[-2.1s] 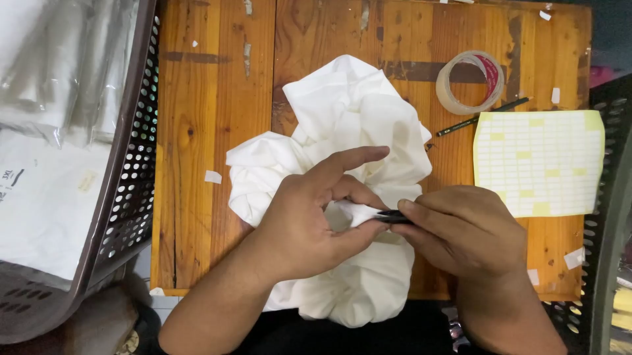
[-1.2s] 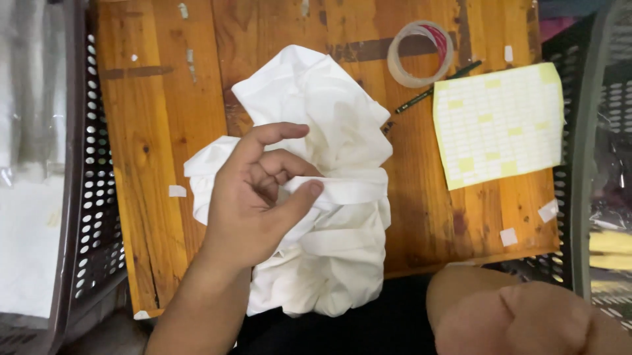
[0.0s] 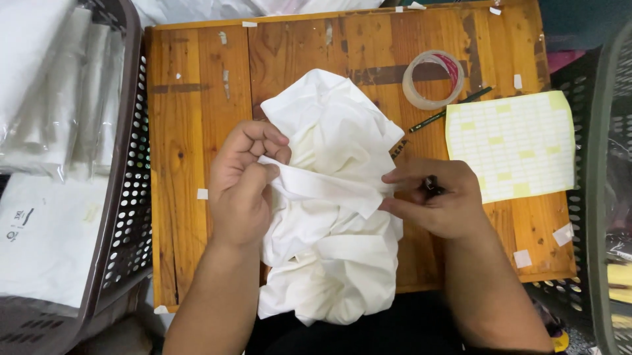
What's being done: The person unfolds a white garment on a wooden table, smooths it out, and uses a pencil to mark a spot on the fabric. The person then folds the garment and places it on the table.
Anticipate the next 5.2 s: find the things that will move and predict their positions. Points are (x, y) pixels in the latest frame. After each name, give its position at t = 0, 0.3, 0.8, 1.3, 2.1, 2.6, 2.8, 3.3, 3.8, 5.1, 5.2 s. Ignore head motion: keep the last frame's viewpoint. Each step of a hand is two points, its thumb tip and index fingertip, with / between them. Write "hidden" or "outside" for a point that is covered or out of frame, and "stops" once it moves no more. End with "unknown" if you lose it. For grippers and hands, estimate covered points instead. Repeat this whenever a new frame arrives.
white garment: (331, 197) (329, 197) (318, 172) (319, 199) (314, 186) (331, 184) (332, 185) (333, 186) (329, 203) (333, 219) (333, 218)
black thread snips: (432, 186) (427, 196) (420, 218) (401, 194) (408, 182) (472, 103) (479, 98) (420, 144) (465, 166) (487, 154) (487, 154)
left hand: (275, 169)/(282, 141) (284, 167)/(289, 139) (377, 209)/(359, 189) (313, 186)/(301, 164) (329, 189)/(329, 167) (322, 190)/(310, 122) (310, 192)/(297, 138) (318, 256)/(342, 211) (318, 210)/(334, 160) (321, 227)/(331, 191) (318, 224)/(327, 189)
right hand: (382, 203)/(388, 178) (382, 194)/(382, 187) (369, 206)/(381, 192) (348, 188)/(353, 168) (366, 176)/(369, 164) (443, 99)/(442, 111) (450, 95)/(453, 100) (384, 139)/(402, 131) (424, 174)/(426, 144) (378, 162)/(383, 140) (359, 115)/(354, 105)

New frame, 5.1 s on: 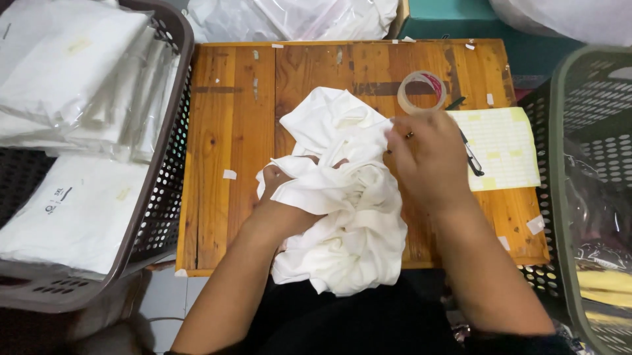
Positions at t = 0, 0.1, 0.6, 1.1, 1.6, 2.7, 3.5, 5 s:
white garment: (341, 192) (340, 192) (338, 187) (340, 181) (341, 177) (291, 154) (320, 168) (308, 167)
left hand: (330, 197)/(340, 169) (328, 195)/(337, 168) (321, 179)/(329, 154) (316, 176)/(324, 154) (310, 168)/(318, 149) (330, 210)/(335, 198) (353, 277)/(352, 254) (372, 239)/(387, 216)
right hand: (379, 141)/(383, 125) (365, 108)/(361, 100) (340, 96)/(338, 94) (338, 101)/(338, 100) (366, 113)/(370, 74) (353, 236)/(374, 172) (454, 197)/(451, 189) (480, 243)/(499, 194)

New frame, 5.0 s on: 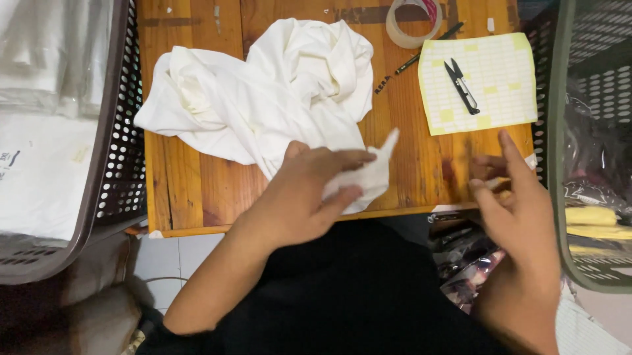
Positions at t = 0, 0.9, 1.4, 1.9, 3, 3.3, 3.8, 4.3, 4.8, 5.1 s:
white garment: (276, 108) (279, 123) (276, 115) (275, 122) (289, 113) (318, 107) (272, 110) (275, 103) (298, 119) (291, 121)
left hand: (354, 188)/(371, 161) (314, 194)/(317, 177) (315, 192)/(343, 183) (299, 194)/(291, 209) (355, 209)/(353, 158) (286, 127)/(225, 68) (305, 182)/(274, 178) (173, 111)/(162, 94) (293, 178)/(265, 119) (258, 167)/(255, 131)
right hand: (471, 185)/(495, 131) (437, 139)/(434, 139) (356, 272)/(349, 267) (372, 210)/(372, 182) (436, 178)/(457, 178) (510, 122)/(522, 98) (310, 143)/(291, 76) (386, 84)/(369, 81) (361, 177)/(388, 117) (350, 130)/(350, 93)

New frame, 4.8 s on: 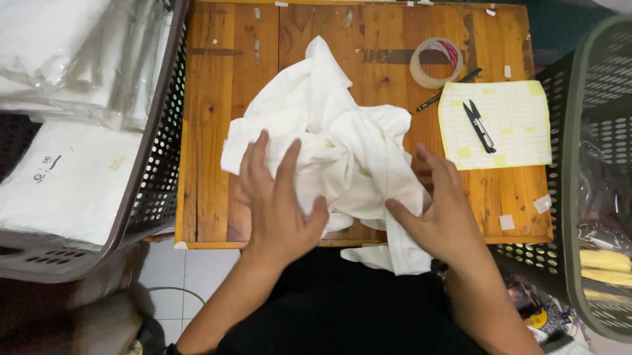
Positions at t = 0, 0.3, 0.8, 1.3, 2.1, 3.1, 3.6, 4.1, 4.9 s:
white garment: (331, 148) (322, 149) (314, 137) (294, 163) (337, 124) (336, 124) (324, 128) (315, 129) (316, 133)
left hand: (322, 203)/(303, 147) (287, 189)/(287, 155) (301, 174)/(282, 186) (230, 109)/(207, 78) (335, 153)/(305, 118) (328, 91)/(282, 43) (314, 167)/(307, 160) (294, 168)/(274, 174) (267, 92)/(250, 31)
right hand: (386, 206)/(413, 151) (377, 161)/(378, 127) (393, 194)/(388, 180) (399, 217)/(395, 201) (353, 172)/(367, 125) (377, 190)/(363, 128) (359, 194)/(354, 140) (402, 159)/(394, 126) (397, 183)/(393, 130)

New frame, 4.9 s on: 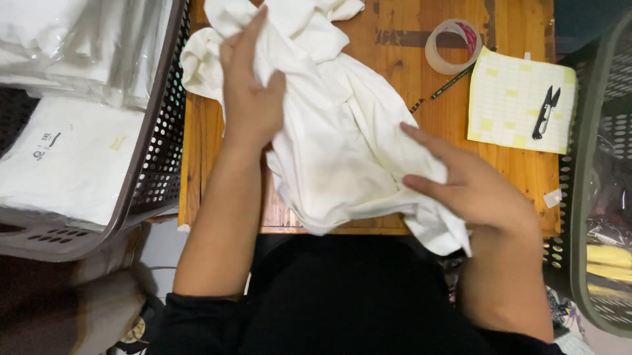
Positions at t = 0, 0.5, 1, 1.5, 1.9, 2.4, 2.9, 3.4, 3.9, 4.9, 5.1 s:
white garment: (326, 123) (320, 124) (312, 122) (318, 110) (319, 137) (323, 124) (320, 122) (320, 135) (307, 142) (323, 133) (321, 132)
left hand: (276, 78)/(261, 12) (303, 187)/(287, 159) (282, 202)/(259, 182) (262, 202)/(246, 196) (257, 291)/(254, 241) (368, 230)/(373, 180) (317, 208)/(296, 162) (439, 213)/(439, 167) (406, 222)/(421, 183) (407, 204)/(412, 189) (395, 183)/(396, 190)
right hand: (408, 177)/(406, 122) (416, 166)/(446, 118) (348, 246)/(327, 205) (375, 188)/(358, 167) (382, 236)/(364, 223) (454, 161)/(486, 133) (499, 151)/(508, 123) (508, 192)/(502, 105) (401, 213)/(438, 177) (433, 215)/(439, 207) (460, 203)/(452, 191)

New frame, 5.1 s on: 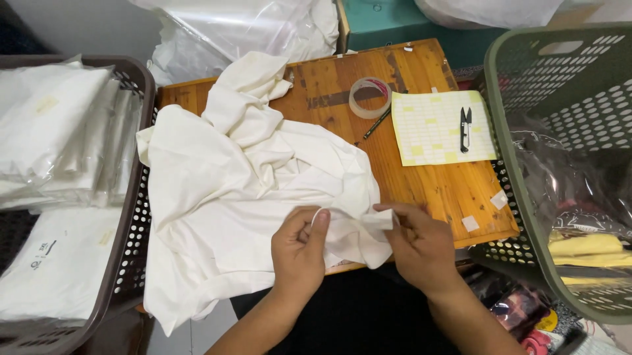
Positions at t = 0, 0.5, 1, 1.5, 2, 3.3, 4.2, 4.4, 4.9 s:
white garment: (255, 187) (256, 191) (260, 191) (254, 189) (260, 188) (280, 180) (261, 174) (265, 175) (289, 173)
left hand: (326, 216)/(332, 222) (371, 234)/(356, 203) (326, 229)/(348, 215) (350, 247)/(356, 236) (362, 241)/(378, 215) (424, 222)/(424, 197) (368, 169)/(373, 159) (371, 159)/(373, 156) (424, 203)/(425, 180)
right hand: (387, 221)/(379, 212) (416, 205)/(408, 196) (417, 211)/(413, 201) (374, 254)/(375, 243) (422, 239)/(430, 228) (445, 202)/(459, 186) (452, 193)/(471, 180) (474, 196)/(493, 183) (467, 198)/(479, 191)

